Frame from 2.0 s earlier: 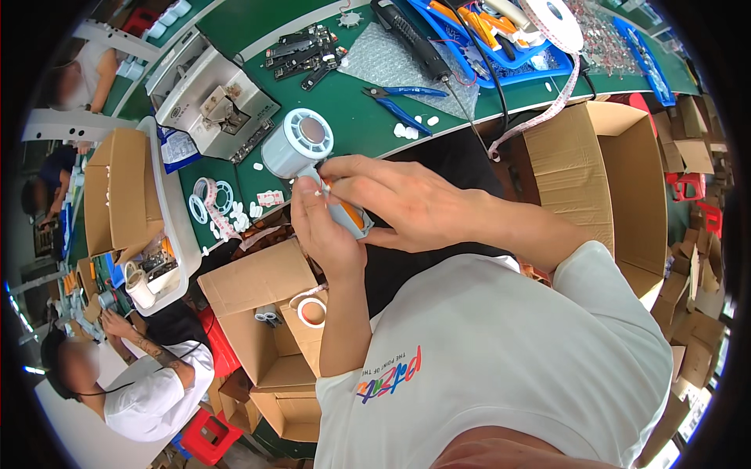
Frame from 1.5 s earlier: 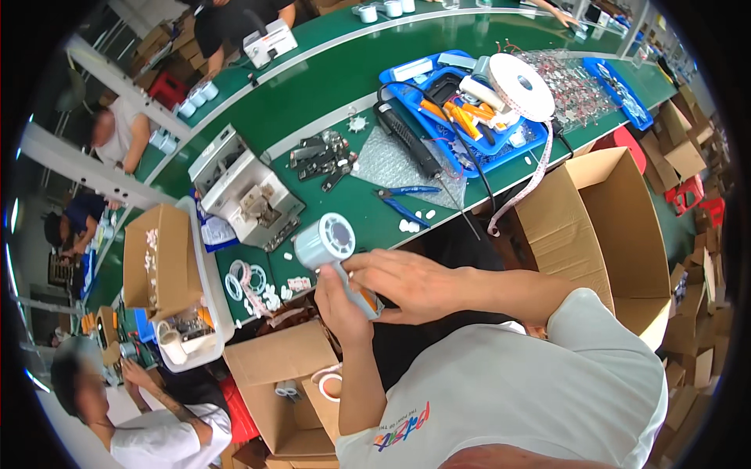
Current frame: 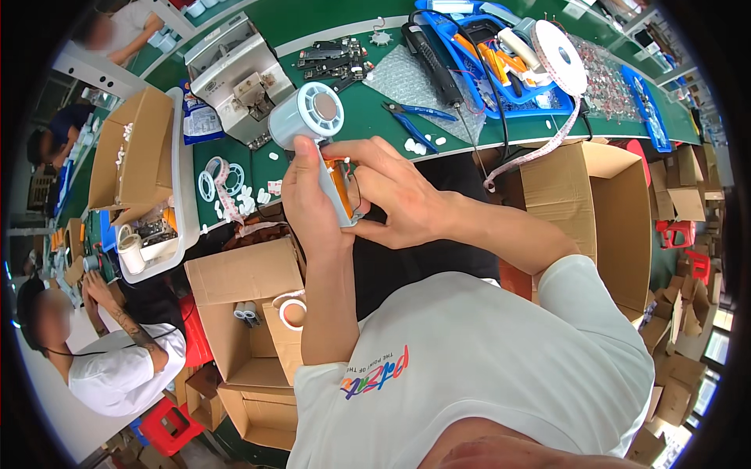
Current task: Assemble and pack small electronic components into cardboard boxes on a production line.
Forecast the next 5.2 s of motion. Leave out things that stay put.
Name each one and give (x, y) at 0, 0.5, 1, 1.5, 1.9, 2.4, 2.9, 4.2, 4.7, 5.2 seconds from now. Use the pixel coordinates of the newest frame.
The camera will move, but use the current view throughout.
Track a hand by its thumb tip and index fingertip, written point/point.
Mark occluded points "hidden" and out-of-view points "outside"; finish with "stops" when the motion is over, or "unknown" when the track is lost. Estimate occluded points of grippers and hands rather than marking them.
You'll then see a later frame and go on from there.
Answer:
light blue cylindrical fan head housing: (303, 118) (301, 117) (301, 117) (272, 128) (246, 138) (345, 111) (347, 105) stops
light blue fan handle: (334, 188) (335, 188) (338, 189) (327, 180) (317, 177) (368, 169) (384, 139) stops
orange battery with wire: (340, 185) (339, 184) (341, 183) (358, 181) (415, 114) (465, 122) (446, 128) (392, 173) stops
white foam tape strip: hidden hidden hidden (346, 172) (403, 102) (451, 119) (437, 121) (386, 156) (387, 150) (386, 148)
light blue slotted ring cover: (322, 109) (317, 106) (315, 104) (281, 114) (246, 129) (349, 103) (344, 99) stops
round display board with red wires: (325, 107) (320, 103) (319, 101) (283, 110) (246, 126) (351, 100) (344, 97) stops
left hand: (294, 145)/(331, 132) (291, 144)/(331, 138) (293, 143)/(329, 127) (263, 156)/(309, 144) (237, 178)/(290, 149) (341, 123)/(349, 161) (335, 128)/(321, 160) (370, 170)/(388, 150) stops
right hand: (351, 221)/(371, 207) (352, 220)/(374, 208) (353, 216)/(379, 208) (357, 190)/(383, 177) (416, 131)/(424, 99) (470, 123)/(472, 93) (451, 143)/(462, 111) (402, 170)/(424, 180) (390, 164)/(414, 172) (390, 167)/(404, 167)

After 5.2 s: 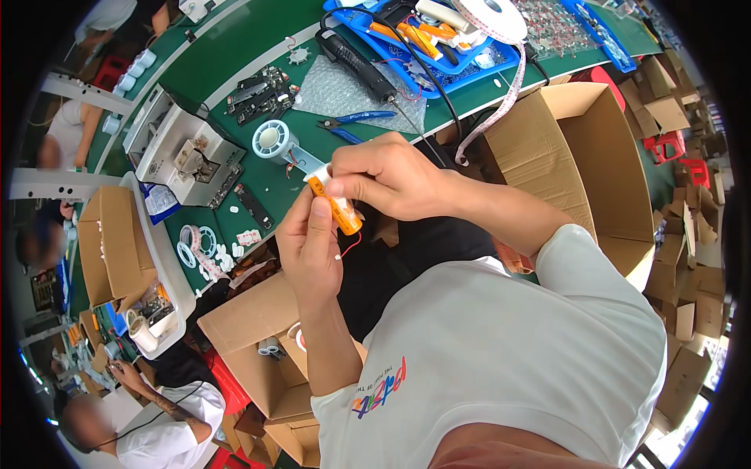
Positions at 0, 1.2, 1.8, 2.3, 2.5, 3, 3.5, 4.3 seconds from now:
orange battery with wire: (336, 203) (361, 228) (346, 200) (340, 204) (347, 201) (348, 204) (352, 206) (365, 247)
white foam tape strip: (323, 176) hidden (360, 163) (361, 172) (368, 168) (370, 165) (365, 169) (392, 120)
left hand: (317, 200)/(332, 174) (347, 219)/(362, 201) (356, 213)/(349, 189) (346, 212)/(341, 186) (347, 211)/(342, 186) (350, 209)/(343, 187) (348, 213)/(343, 192) (354, 253)/(343, 236)
right hand: (331, 195)/(348, 187) (340, 197)/(367, 197) (348, 188)/(369, 189) (342, 203)/(360, 196) (342, 197)/(364, 194) (341, 187)/(365, 190) (341, 198)/(361, 194) (372, 156)/(375, 155)

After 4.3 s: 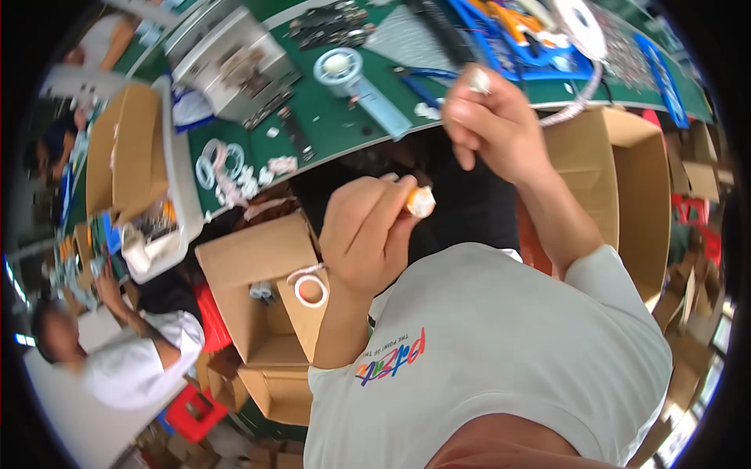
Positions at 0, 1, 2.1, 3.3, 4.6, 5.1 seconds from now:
light blue cylindrical fan head housing: (340, 73) (340, 73) (340, 73) (361, 90) (371, 92) (379, 88)
light blue fan handle: (381, 109) (381, 109) (381, 109) (385, 76) (395, 80) (411, 83)
white foam tape strip: (479, 82) (411, 190) hidden hidden hidden hidden
black electric screwdriver: (444, 29) (444, 29) (444, 29) (444, 29) (502, 13) (543, 8)
left hand: (399, 206)/(397, 184) (241, 222)/(236, 239) (326, 211)/(320, 201) (363, 104)/(363, 73) (385, 105)/(379, 100) (395, 108)/(388, 104)
right hand: (448, 111)/(451, 110) (396, 203)/(384, 203) (369, 217)/(358, 206) (411, 90)/(404, 70) outside unknown

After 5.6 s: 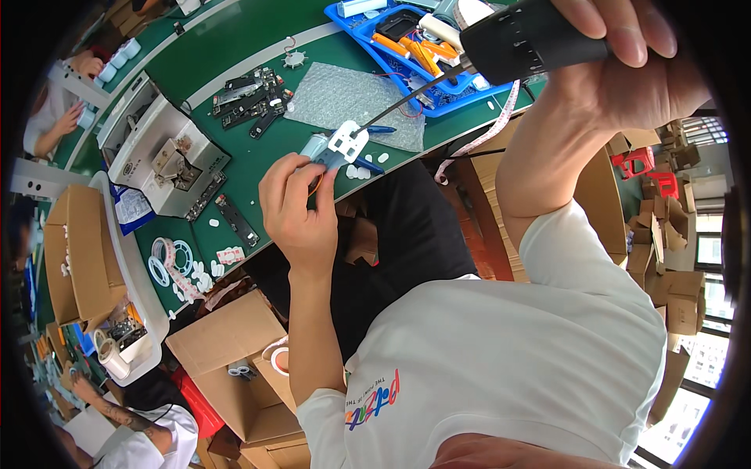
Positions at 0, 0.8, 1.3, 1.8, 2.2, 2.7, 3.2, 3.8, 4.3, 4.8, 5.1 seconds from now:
light blue cylindrical fan head housing: (313, 156) (311, 154) (311, 155) (313, 155) (314, 155) (315, 157) (308, 185) (301, 194) (273, 284) (264, 366) (280, 385)
light blue fan handle: (341, 145) (341, 141) (340, 144) (342, 145) (345, 147) (346, 153) (321, 141) (338, 136) (380, 212) (351, 239) (355, 153)
black electric screwdriver: (552, 38) (467, 57) (472, 54) (459, 57) (470, 56) (472, 68) (419, 20) (362, 77) stops
light blue slotted ring cover: hidden hidden hidden hidden hidden hidden hidden hidden (265, 284) (253, 370) (270, 390)
round display board with red wires: hidden hidden hidden hidden hidden hidden hidden hidden (259, 282) (249, 369) (265, 390)

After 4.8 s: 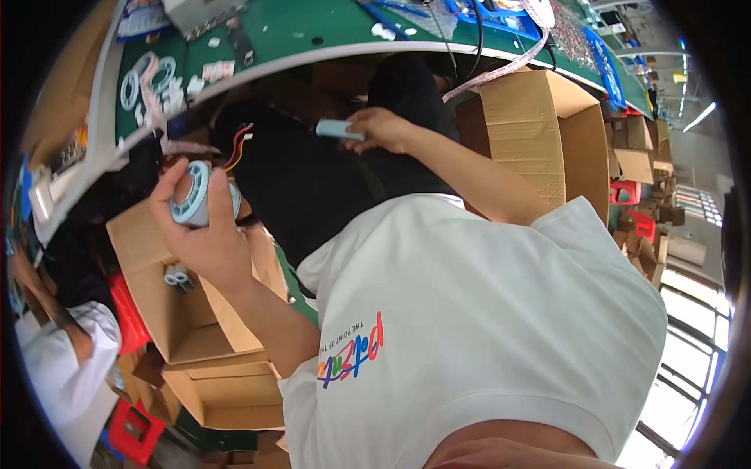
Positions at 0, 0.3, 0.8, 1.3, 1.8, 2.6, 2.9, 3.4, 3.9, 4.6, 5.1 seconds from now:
light blue cylindrical fan head housing: (204, 196) (216, 233) (267, 179) (283, 155) (370, 65) (498, 114) (469, 126) (402, 106) (417, 97) (413, 87) (443, 86)
light blue fan handle: (339, 130) (370, 53) hidden hidden hidden hidden hidden hidden hidden hidden hidden
translucent dark fan rotor: hidden hidden hidden (338, 151) (484, 200) hidden hidden hidden hidden hidden hidden
light blue slotted ring cover: (189, 192) (200, 230) (249, 174) (244, 146) (353, 107) (499, 88) (467, 122) (403, 103) (421, 91) (579, 90) (628, 90)
round display board with red wires: (183, 190) (194, 228) (244, 172) hidden hidden hidden (470, 119) hidden hidden (413, 82) (442, 82)
left hand: (216, 174)/(183, 167) (222, 215)/(194, 203) (280, 181)/(239, 123) (249, 178)/(252, 90) (338, 27)/(380, 19) (509, 106)/(500, 82) (481, 155)/(482, 92) (422, 136)/(415, 61) (434, 121)/(432, 53) (432, 114)/(430, 59) (458, 108)/(449, 58)
right hand: (350, 130)/(344, 129) (369, 69)/(369, 60) (294, 186)/(260, 167) (329, 191)/(284, 132) (491, 228)/(467, 202) (453, 287)/(452, 290) (519, 197)/(522, 196) (409, 116)/(415, 102) (435, 87)/(431, 90) (586, 85)/(576, 83) (633, 89)/(625, 88)

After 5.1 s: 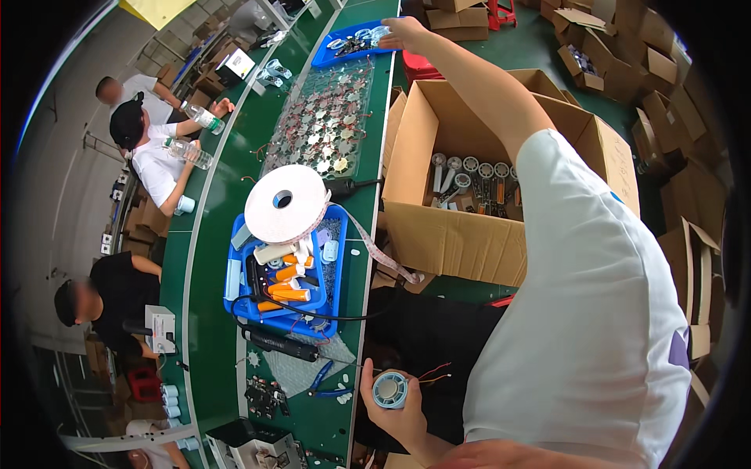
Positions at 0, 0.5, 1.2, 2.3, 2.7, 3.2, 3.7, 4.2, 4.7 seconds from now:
light blue cylindrical fan head housing: (392, 389) (352, 381) (353, 410) (365, 402) (361, 400) (359, 388) (425, 381) hidden hidden
round display board with red wires: (388, 389) (340, 382) (343, 388) hidden hidden hidden hidden hidden hidden
left hand: (412, 381)/(368, 365) (374, 389)/(327, 354) (365, 407)/(336, 389) (375, 401)/(351, 386) (369, 401)/(346, 385) (386, 385)/(329, 375) (455, 401)/(411, 392) (448, 439)/(423, 438) outside
right hand: (377, 28)/(379, 37) (359, 337)/(370, 331) (341, 369)/(343, 368) (315, 73)/(319, 79) (326, 68)/(334, 67) (295, 253)/(293, 249) (424, 383)/(421, 371) (393, 376)/(392, 372) (382, 335)/(387, 336)

